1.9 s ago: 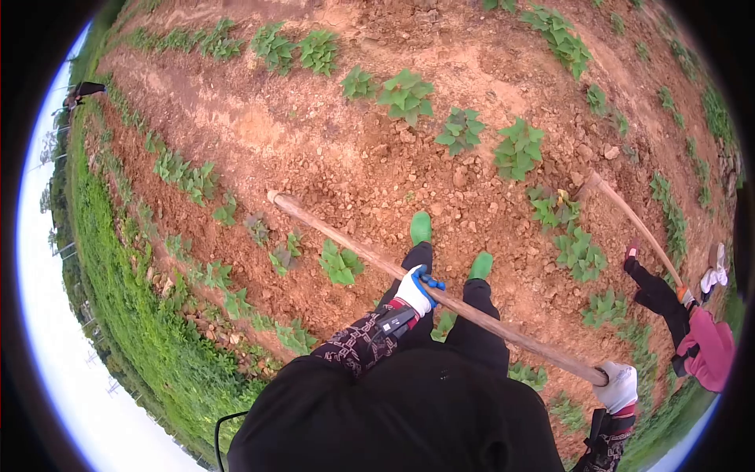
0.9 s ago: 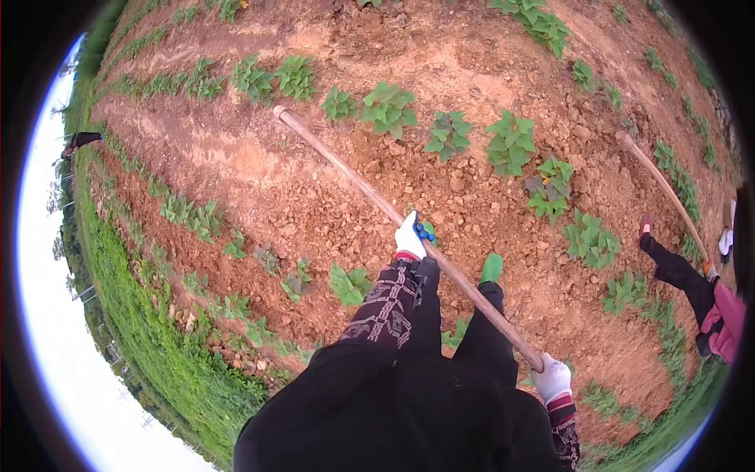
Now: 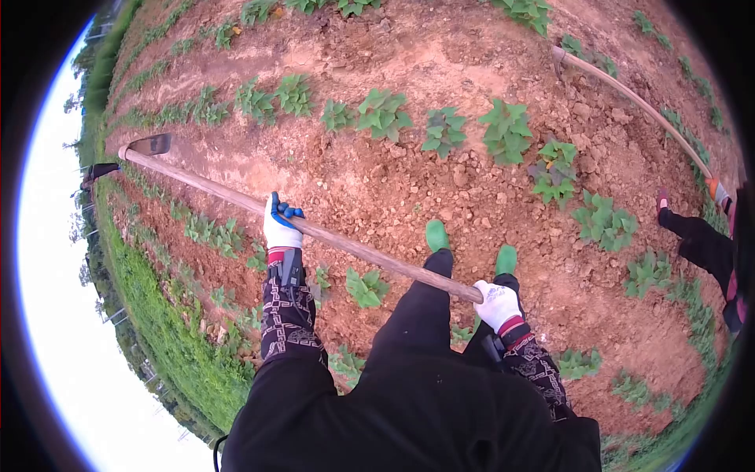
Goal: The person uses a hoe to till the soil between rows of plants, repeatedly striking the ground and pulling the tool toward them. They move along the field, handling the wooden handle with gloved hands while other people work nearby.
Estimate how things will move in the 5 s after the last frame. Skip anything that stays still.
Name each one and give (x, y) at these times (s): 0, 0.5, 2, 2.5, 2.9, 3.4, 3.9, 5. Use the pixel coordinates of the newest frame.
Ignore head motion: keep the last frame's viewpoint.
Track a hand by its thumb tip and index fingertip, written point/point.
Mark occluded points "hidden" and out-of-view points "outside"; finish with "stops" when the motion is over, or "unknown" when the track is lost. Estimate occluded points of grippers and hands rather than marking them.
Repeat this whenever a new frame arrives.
long wooden-handled hoe: (295, 222) (427, 235) (464, 202) (458, 239) (350, 245) (407, 231) (309, 254) (457, 290)
left hand: (271, 193)/(275, 207) (437, 221)/(440, 232) (463, 183)/(465, 196) (479, 230)/(478, 244) (333, 220)/(334, 233) (424, 220)/(423, 235) (297, 232)/(299, 245) (435, 254)/(431, 267)
right hand: (476, 302)/(479, 292) (592, 389)/(597, 382) (635, 284)/(637, 278) (618, 341)/(622, 333) (512, 320)/(514, 312) (609, 346)/(613, 339) (488, 310)/(489, 301) (593, 384)/(598, 376)

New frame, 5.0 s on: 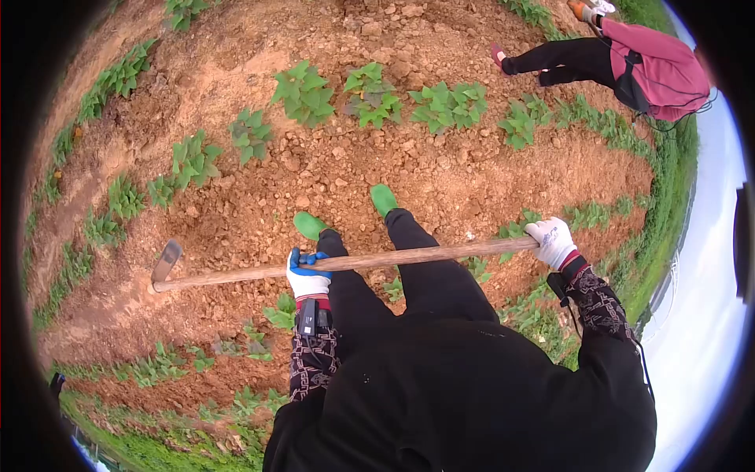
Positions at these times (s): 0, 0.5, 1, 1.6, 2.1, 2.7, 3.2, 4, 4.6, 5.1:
long wooden-handled hoe: (330, 264) (206, 324) (328, 244) (243, 292) (142, 306) (210, 265) (138, 308) (205, 232) (199, 258) (93, 321)
left hand: (294, 247)/(299, 262) (168, 318)/(178, 325) (330, 223)/(335, 233) (246, 269)/(252, 281) (122, 297)/(129, 301) (221, 247)/(226, 255) (118, 301)/(127, 308) (229, 210)/(234, 216) (214, 238)/(215, 247) (80, 318)/(86, 323)
right hand: (534, 245)/(532, 235) (378, 272)/(374, 261) (578, 237)/(576, 226) (464, 212)/(457, 203) (284, 268)/(284, 257) (442, 261)/(440, 254) (295, 238)/(288, 227) (451, 241)/(448, 223) (458, 235)/(457, 225) (190, 266)/(190, 257)

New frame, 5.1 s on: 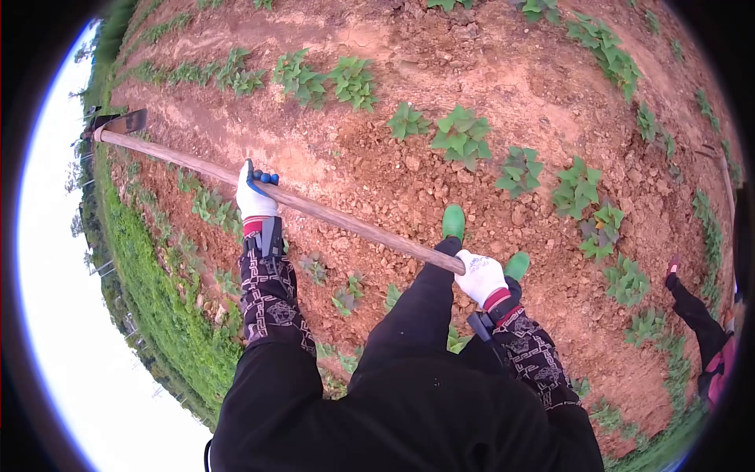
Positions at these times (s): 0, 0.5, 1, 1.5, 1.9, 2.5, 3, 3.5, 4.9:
long wooden-handled hoe: (276, 192) (396, 209) (341, 219) (312, 195) (436, 222) (363, 207) (429, 205) (440, 214) (406, 219)
left hand: (245, 161)/(251, 173) (407, 203)/(409, 214) (354, 203)/(355, 216) (283, 164)/(290, 179) (450, 210)/(448, 224) (356, 180)/(354, 197) (400, 172)/(400, 187) (447, 197)/(442, 215) (395, 197)/(392, 209)
right hand: (459, 272)/(463, 264) (533, 357)/(538, 347) (516, 309)/(519, 299) (471, 271)/(472, 266) (566, 371)/(572, 362) (529, 324)/(531, 315) (575, 345)/(579, 337) (616, 354)/(623, 343) (555, 323)/(560, 315)

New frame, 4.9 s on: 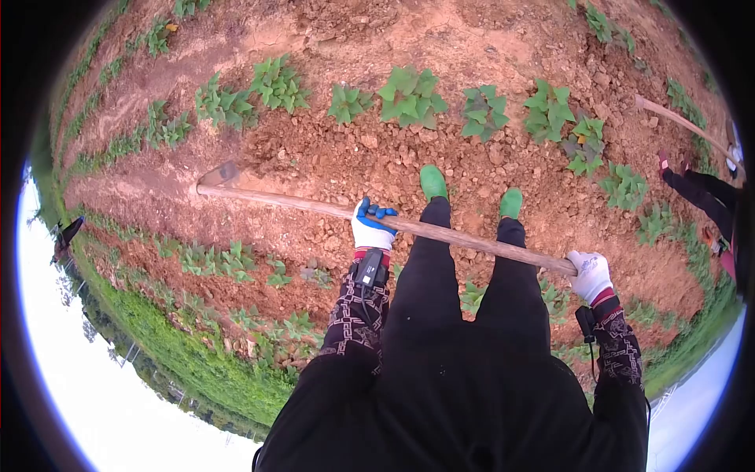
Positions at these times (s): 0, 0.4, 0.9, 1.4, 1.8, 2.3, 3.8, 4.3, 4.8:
long wooden-handled hoe: (383, 219) (280, 268) (431, 239) (405, 243) (312, 282) (515, 238) (532, 255) (352, 260) (259, 233)
left hand: (364, 198)/(366, 212) (231, 247)/(239, 259) (402, 205)/(404, 218) (385, 219)/(385, 235) (254, 256)/(263, 268) (502, 210)/(501, 222) (519, 226)/(517, 245) (329, 239)/(332, 255) (229, 212)/(237, 222)
right hand: (569, 273)/(572, 264) (469, 270)/(467, 257) (602, 329)/(606, 319) (600, 290)/(603, 284) (506, 282)/(505, 275) (643, 341)/(646, 335) (673, 329)/(676, 321) (549, 271)/(549, 262) (418, 262)/(422, 250)

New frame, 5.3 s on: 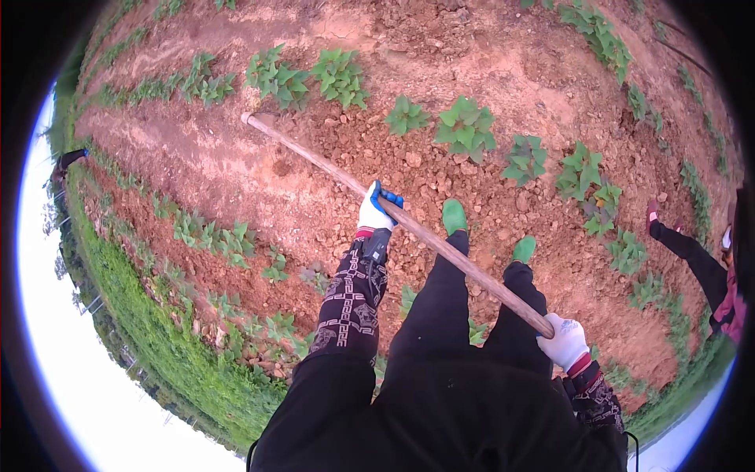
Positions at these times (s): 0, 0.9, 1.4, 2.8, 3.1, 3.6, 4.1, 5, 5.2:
long wooden-handled hoe: (387, 205) (341, 218) (432, 235) (233, 174) (197, 156) (285, 158) (222, 168) (313, 159) (285, 164)
left hand: (377, 181)/(379, 193) (310, 186)/(313, 199) (416, 203)/(415, 215) (224, 156)/(225, 168) (189, 140)/(192, 151) (299, 146)/(299, 155) (220, 150)/(220, 162) (320, 145)/(316, 157) (284, 146)/(280, 159)
right hand: (541, 337)/(547, 327) (509, 303)/(512, 292) (594, 345)/(598, 337) (428, 237)/(433, 226) (337, 198)/(343, 192) (439, 277)/(447, 265) (385, 230)/(390, 222) (494, 276)/(502, 266) (469, 257)/(471, 246)

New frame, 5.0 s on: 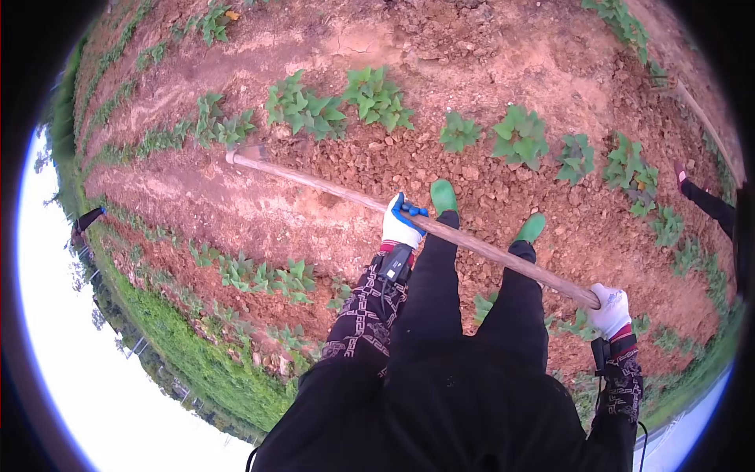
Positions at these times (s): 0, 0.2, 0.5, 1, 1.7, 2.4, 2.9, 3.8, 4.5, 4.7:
long wooden-handled hoe: (403, 215) (374, 226) (299, 243) (457, 239) (346, 235) (381, 215) (372, 219) (388, 207) (281, 226) (303, 213)
left hand: (399, 192)/(400, 207) (361, 201)/(361, 218) (257, 217)/(264, 232) (423, 205)/(427, 217) (330, 212)/(332, 230) (365, 190)/(369, 204) (363, 196)/(365, 211) (389, 188)/(391, 201) (250, 207)/(255, 218) (277, 194)/(282, 205)
right hand: (587, 305)/(593, 295) (564, 288)/(566, 279) (489, 270)/(490, 260) (601, 336)/(606, 329) (541, 274)/(539, 262) (573, 317)/(576, 305) (580, 279)/(579, 265) (571, 294)/(574, 284) (441, 250)/(440, 242) (449, 256)/(449, 246)

